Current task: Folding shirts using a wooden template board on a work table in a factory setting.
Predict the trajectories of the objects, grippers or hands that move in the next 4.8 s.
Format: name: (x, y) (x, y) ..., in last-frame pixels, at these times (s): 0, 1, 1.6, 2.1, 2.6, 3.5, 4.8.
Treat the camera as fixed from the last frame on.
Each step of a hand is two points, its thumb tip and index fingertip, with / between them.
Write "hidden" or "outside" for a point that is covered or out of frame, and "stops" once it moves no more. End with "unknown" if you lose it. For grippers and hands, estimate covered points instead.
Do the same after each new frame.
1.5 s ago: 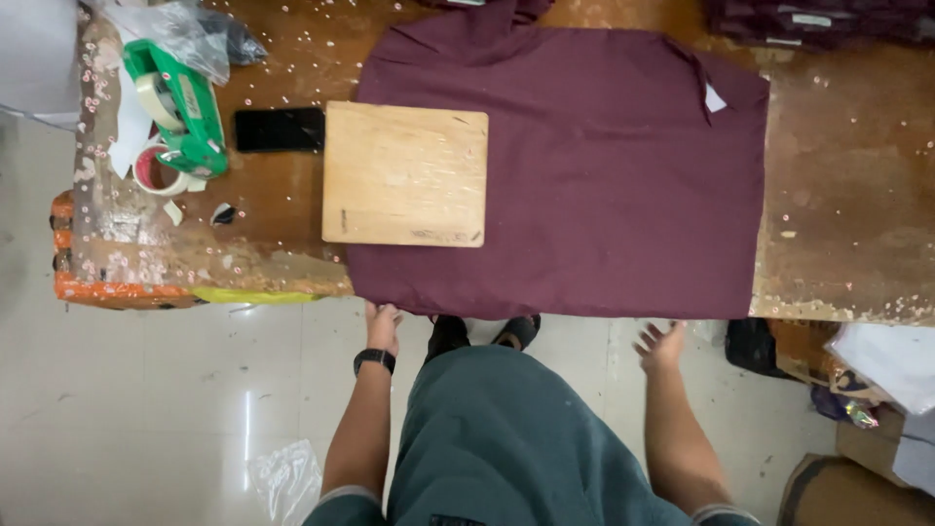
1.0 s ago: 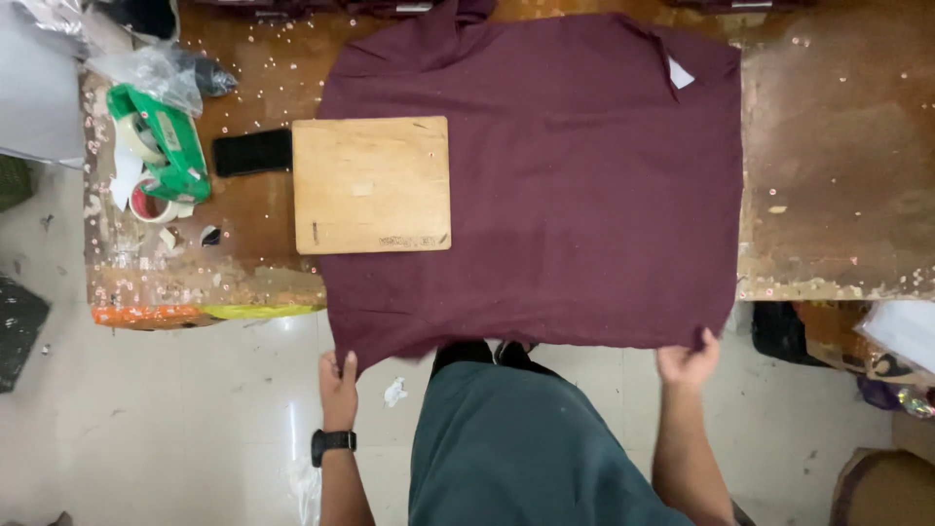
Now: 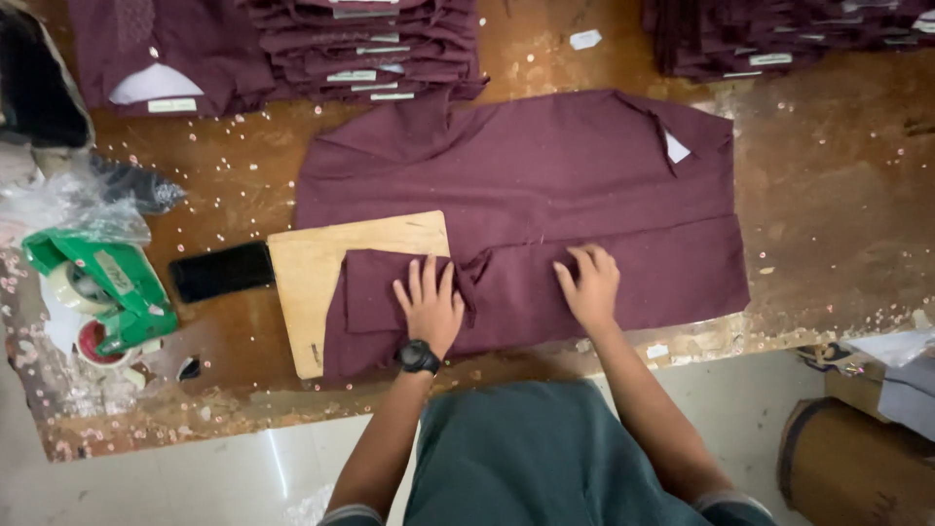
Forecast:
maroon shirt: (523, 226) (550, 241) (536, 233) (543, 234) (528, 226) stops
left hand: (459, 294)/(455, 267) (537, 308)/(533, 288) (534, 307)/(529, 286) (539, 308)/(535, 286) (553, 299)/(546, 276) stops
right hand: (559, 265)/(572, 252) (688, 247)/(695, 242) (537, 251)/(537, 250) (685, 247)/(683, 256) (544, 255)/(546, 252) (644, 243)/(645, 237) (767, 262)/(781, 254)

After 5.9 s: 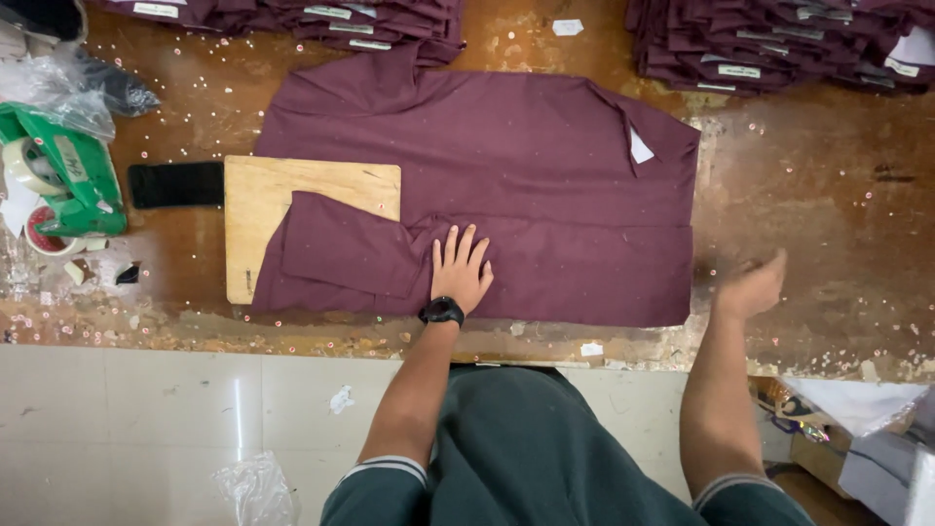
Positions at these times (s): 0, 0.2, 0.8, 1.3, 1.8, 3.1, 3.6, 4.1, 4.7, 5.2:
maroon shirt: (479, 197) (479, 193) (467, 193) (469, 193) (489, 198) (465, 173) (443, 216) (457, 242) (434, 242) (445, 244)
left hand: (486, 263)/(486, 239) (485, 263)/(485, 239) (478, 261)/(479, 237) (481, 262)/(482, 237) (491, 264)/(490, 239) (317, 66)/(298, 49) (261, 170)/(252, 174) (316, 267)/(300, 233) (271, 248)/(238, 232) (413, 259)/(408, 233)
right hand: (737, 259)/(755, 252) (639, 235)/(651, 230) (488, 216)/(491, 214) (710, 276)/(714, 268) (621, 239)/(634, 236) (604, 114)/(607, 79) (633, 177)/(639, 167) (536, 249)/(536, 231) (388, 252)/(383, 241) (458, 224)/(452, 193)

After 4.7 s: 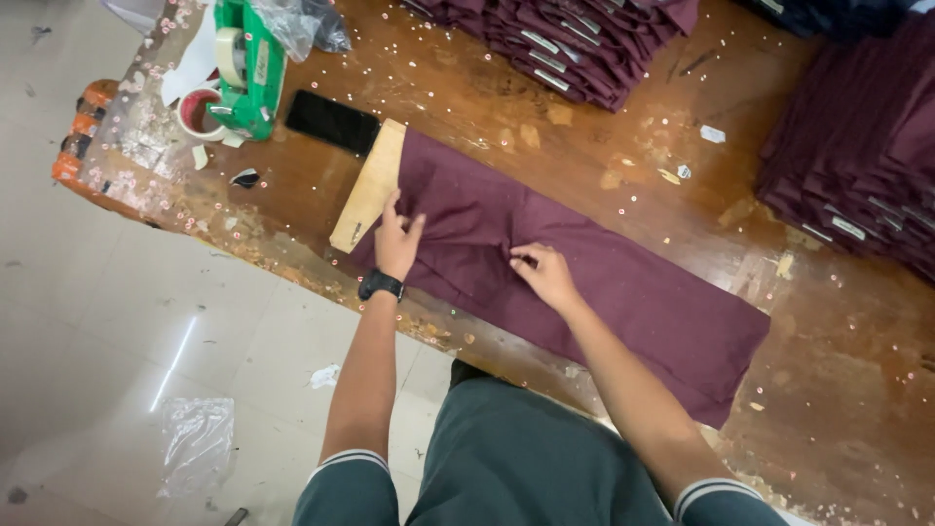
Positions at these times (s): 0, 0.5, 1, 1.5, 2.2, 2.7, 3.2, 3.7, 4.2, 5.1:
maroon shirt: (562, 270) (556, 276) (539, 274) (534, 273) (521, 275) (494, 242) (455, 228) (446, 227) (456, 235) (462, 235)
wooden template board: (370, 186) (370, 186) (370, 186) (370, 186) (370, 186) (370, 186) (370, 186) (381, 181) (510, 313) (518, 311)
left hand: (419, 217)/(394, 192) (533, 277)/(535, 253) (691, 432)/(712, 395) (708, 416)/(711, 396) (590, 369)/(562, 359) (577, 349)/(577, 336) (371, 258)/(369, 263) (353, 250)/(351, 259) (436, 348)/(437, 325) (414, 311)/(405, 300)
right hand: (514, 262)/(511, 251) (586, 263)/(595, 235) (784, 366)/(805, 354) (736, 311)/(742, 303) (679, 357)/(658, 344) (599, 291)/(597, 288) (361, 193)/(361, 183) (423, 153)/(436, 137) (561, 250)/(537, 238) (557, 317)/(553, 314)

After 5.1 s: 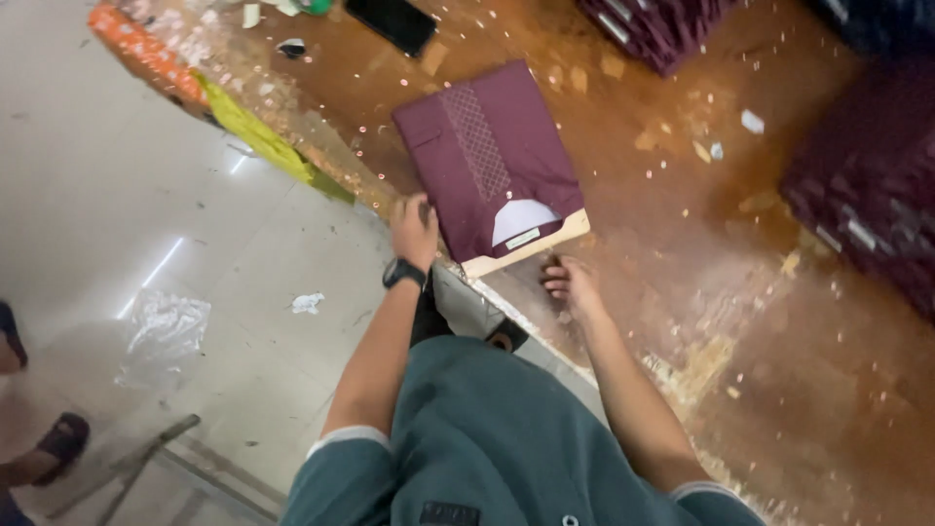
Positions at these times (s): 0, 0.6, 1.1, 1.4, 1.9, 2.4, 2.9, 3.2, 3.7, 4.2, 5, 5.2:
maroon shirt: (491, 161) (498, 157) (470, 169) (448, 188) (663, 316) (842, 417) outside outside outside hidden hidden hidden
wooden template board: (529, 247) (605, 344) (680, 217) stops
left hand: (433, 211)/(425, 200) (433, 196)/(420, 186) (419, 205)/(410, 207) (406, 205)/(398, 191) (664, 302)/(671, 277) (882, 397)/(882, 375) outside outside (693, 396)/(691, 366) (424, 497)/(408, 479) outside outside
right hand: (567, 258)/(562, 259) (604, 394)/(606, 397) (553, 168)/(573, 165) (499, 193)/(508, 193) (741, 348)/(741, 336) (927, 458)/(927, 453) outside outside (696, 387)/(694, 366) (440, 448)/(432, 431) outside outside

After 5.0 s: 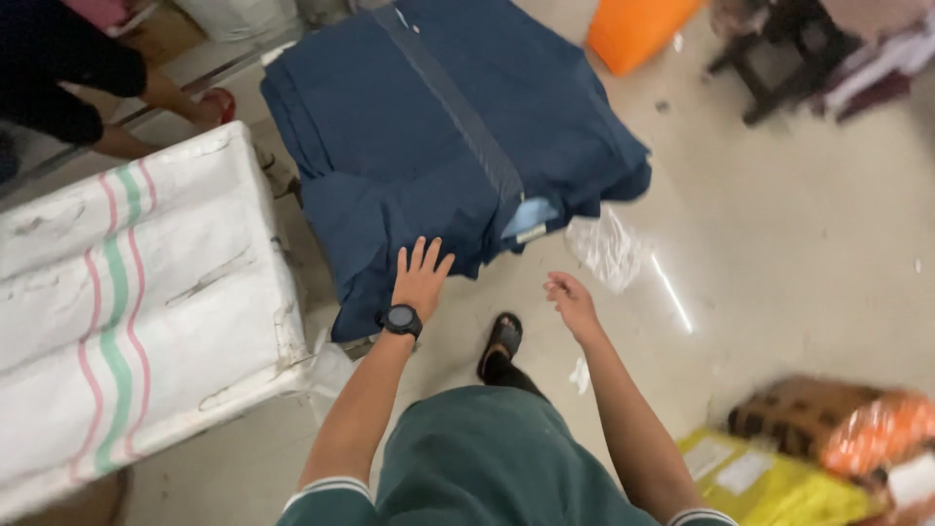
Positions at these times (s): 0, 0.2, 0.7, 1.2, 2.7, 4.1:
navy shirt with light blue lining: (446, 131) (458, 125) (466, 135) (540, 227) outside outside
left hand: (436, 276)/(448, 256) (438, 253)/(450, 238) (448, 257)/(449, 251) (485, 295)/(493, 291) outside outside
right hand: (551, 282)/(550, 274) (590, 212)/(592, 208) (634, 164)/(645, 162) (691, 436)/(697, 427) unknown

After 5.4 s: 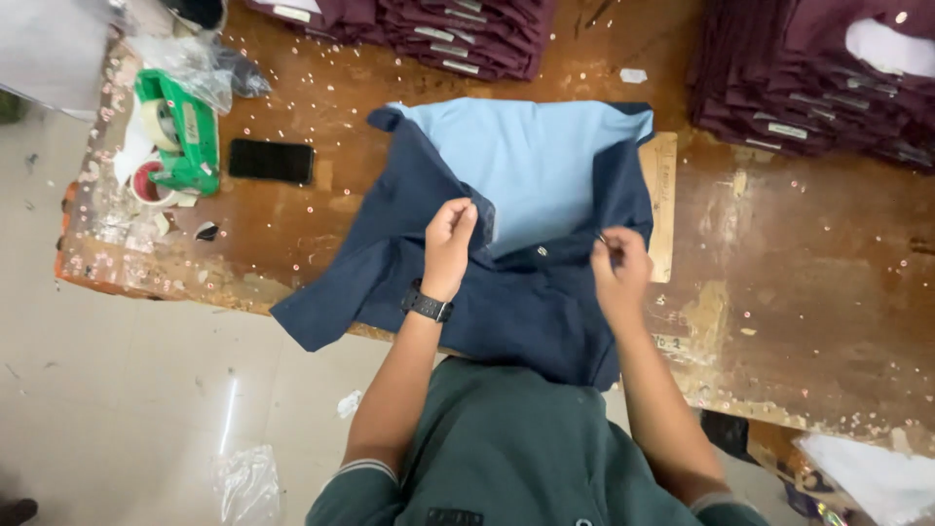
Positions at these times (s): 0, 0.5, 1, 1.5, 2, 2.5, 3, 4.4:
left hand: (471, 208)/(474, 203) (515, 252)/(493, 238) (508, 252)/(498, 241) (470, 266)/(468, 256) (502, 276)/(492, 265) (509, 262)/(494, 255) (501, 258)/(490, 253) (530, 265)/(530, 263)
right hand: (602, 242)/(608, 236) (586, 286)/(599, 264) (527, 260)/(535, 222) (597, 235)/(598, 232) (553, 275)/(554, 263) (533, 287)/(537, 274) (534, 284)/(539, 281) (537, 278)/(538, 273)

